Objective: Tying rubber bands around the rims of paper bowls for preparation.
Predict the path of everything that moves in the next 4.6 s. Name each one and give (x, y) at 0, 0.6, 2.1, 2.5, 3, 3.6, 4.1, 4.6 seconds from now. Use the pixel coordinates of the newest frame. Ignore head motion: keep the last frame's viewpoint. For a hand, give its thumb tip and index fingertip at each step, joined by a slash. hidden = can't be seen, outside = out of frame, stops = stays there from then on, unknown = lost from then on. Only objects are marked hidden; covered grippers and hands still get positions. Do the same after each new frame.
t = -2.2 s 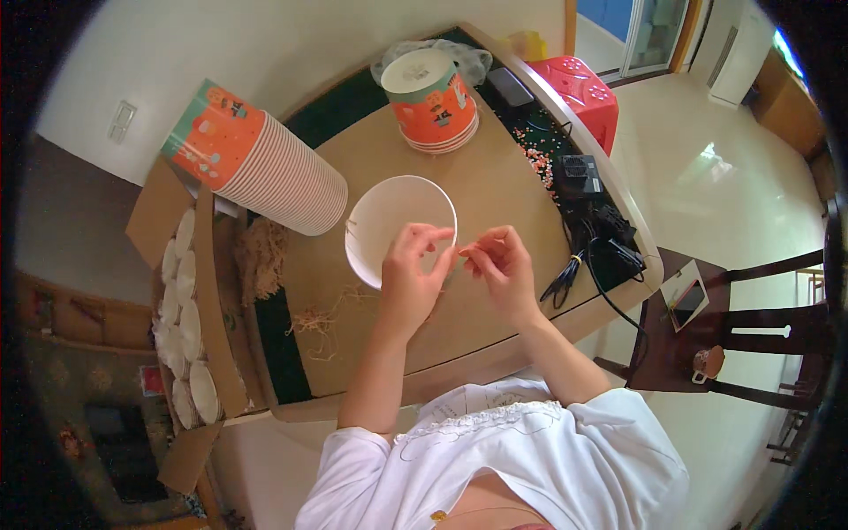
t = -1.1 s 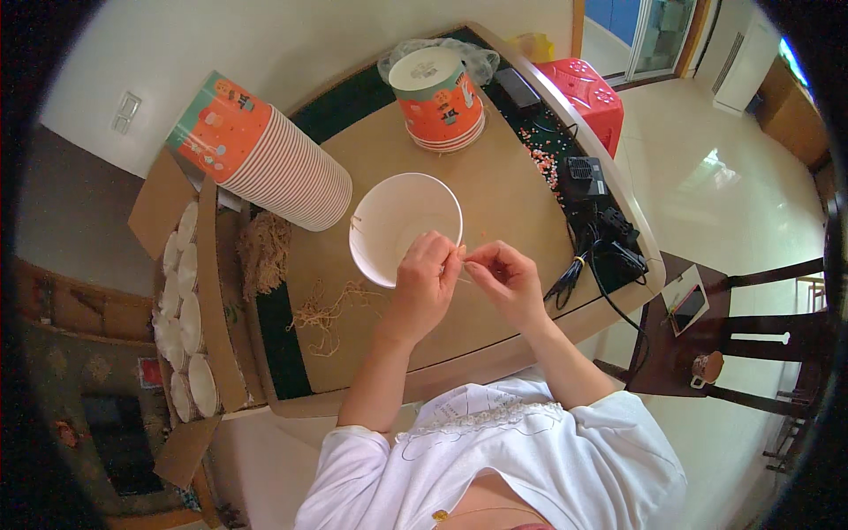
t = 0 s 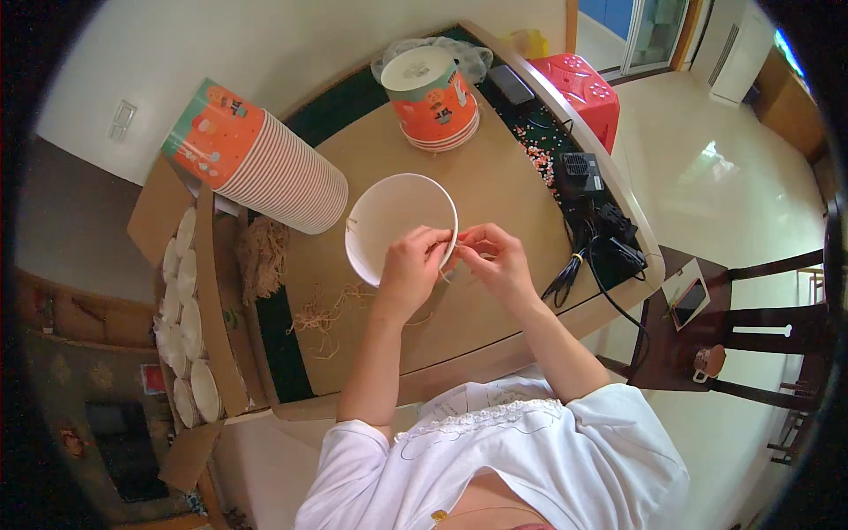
white paper bucket: (400, 229) (398, 232) (394, 220) (399, 259) (391, 252) (391, 252) (385, 257) (385, 260)
thin tan string handle: (453, 254) (449, 259) (445, 242) (451, 260) (443, 259) (437, 243) (431, 246) (430, 252)
left hand: (444, 241)/(451, 234) (443, 239)/(441, 238) (435, 248)/(431, 246) (451, 277)/(448, 267) (444, 276)/(437, 275) (430, 246)/(434, 253) (423, 244)/(427, 252) (422, 254)/(425, 253)
right hand: (460, 248)/(463, 246) (464, 245)/(466, 239) (455, 236)/(452, 231) (462, 252)/(457, 247) (450, 240)/(447, 239) (448, 247)/(441, 239) (439, 252)/(433, 244) (439, 258)/(435, 252)

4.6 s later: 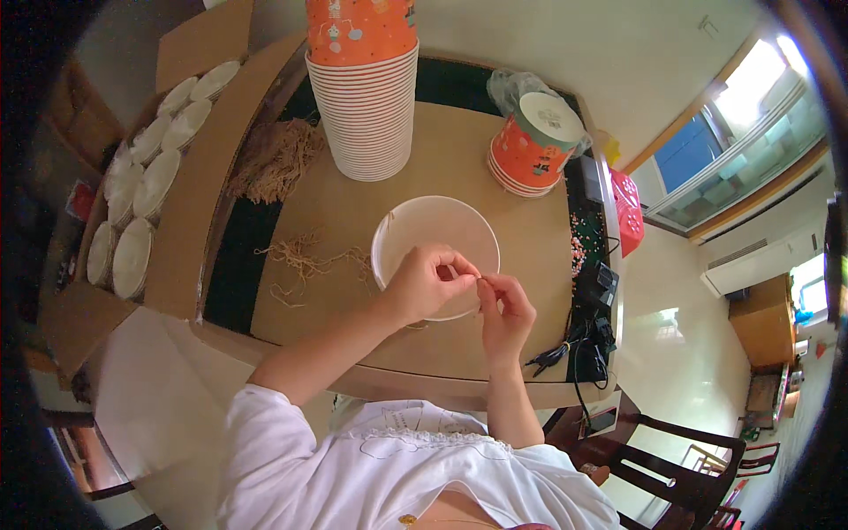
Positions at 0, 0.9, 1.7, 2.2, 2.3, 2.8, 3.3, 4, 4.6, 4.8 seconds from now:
white paper bucket: (435, 257) (435, 259) (435, 257) (434, 256) (435, 257) (439, 262) (435, 261) (423, 275) (444, 274) (446, 275)
thin tan string handle: (478, 277) (479, 276) (473, 278) (473, 276) (475, 275) (476, 269) (479, 261) (459, 242) (470, 231) (477, 234)
left hand: (475, 276)/(474, 275) (466, 271)/(471, 261) (466, 279)/(474, 263) (472, 269)/(470, 266) (470, 268)/(469, 265) (469, 264)/(467, 262) (471, 259)/(468, 256) (441, 229)/(437, 234) (463, 232)/(464, 231) (483, 232)/(484, 233)
right hand: (480, 285)/(482, 279) (483, 282)/(486, 278) (478, 283)/(486, 278) (476, 283)/(484, 280) (475, 283)/(482, 281) (479, 280)/(481, 281) (486, 276)/(485, 270) (489, 288)/(493, 285) (515, 274)/(515, 266) (548, 261)/(559, 253)

